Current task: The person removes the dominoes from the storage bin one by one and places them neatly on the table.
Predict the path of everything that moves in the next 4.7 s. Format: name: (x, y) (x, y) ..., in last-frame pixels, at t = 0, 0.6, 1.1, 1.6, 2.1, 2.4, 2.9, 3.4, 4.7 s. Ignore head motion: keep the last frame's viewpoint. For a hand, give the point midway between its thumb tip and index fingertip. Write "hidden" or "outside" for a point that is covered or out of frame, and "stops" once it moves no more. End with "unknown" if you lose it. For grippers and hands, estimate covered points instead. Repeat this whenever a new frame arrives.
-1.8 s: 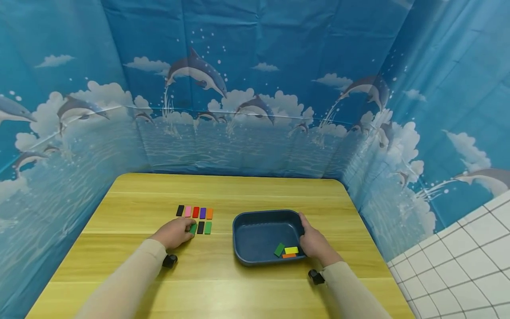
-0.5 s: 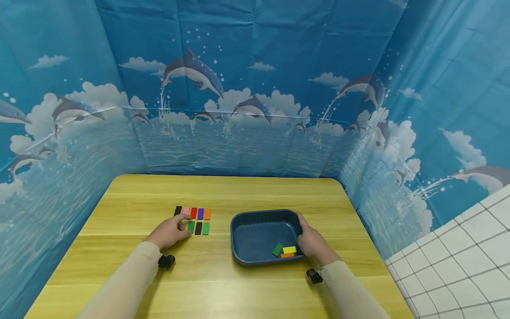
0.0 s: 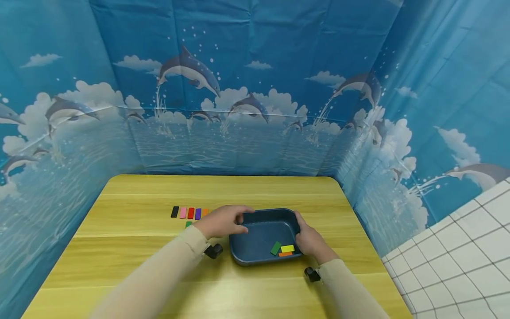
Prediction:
green domino: (276, 248) (276, 248) (277, 248) (277, 247) (276, 237) (267, 215) (201, 210) (178, 229) (181, 227)
left hand: (258, 222) (290, 239) (287, 251) (286, 249) (286, 238) (276, 217) (212, 209) (188, 228) (191, 225)

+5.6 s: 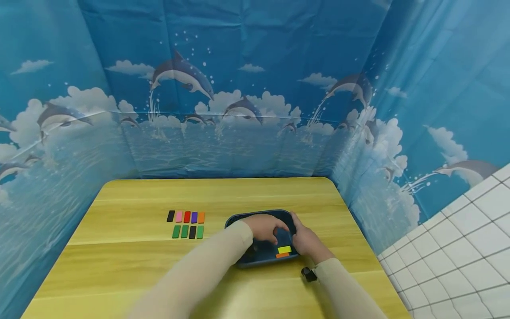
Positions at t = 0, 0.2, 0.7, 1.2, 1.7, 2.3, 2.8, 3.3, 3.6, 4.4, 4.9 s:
yellow domino: (284, 250) (284, 250) (284, 251) (281, 250) (278, 246) (245, 210) (170, 222) (164, 234) stops
left hand: (290, 238) (293, 245) (293, 255) (290, 252) (286, 248) (256, 211) (183, 222) (175, 234) (176, 233) (177, 231) (219, 214)

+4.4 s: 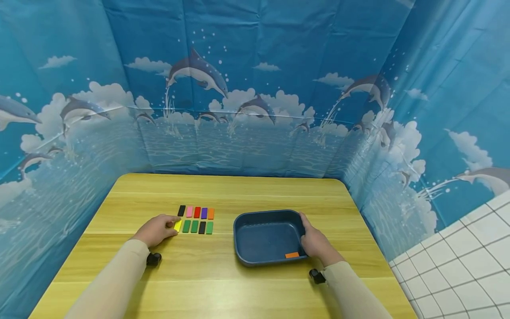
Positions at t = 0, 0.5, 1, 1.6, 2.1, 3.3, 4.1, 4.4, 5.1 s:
orange domino: (292, 255) (292, 255) (292, 255) (292, 255) (292, 256) (266, 213) (178, 227) (171, 244) (171, 247)
left hand: (188, 226) (229, 211) (294, 230) (301, 253) (300, 257) (274, 215) (187, 228) (180, 247) (180, 250)

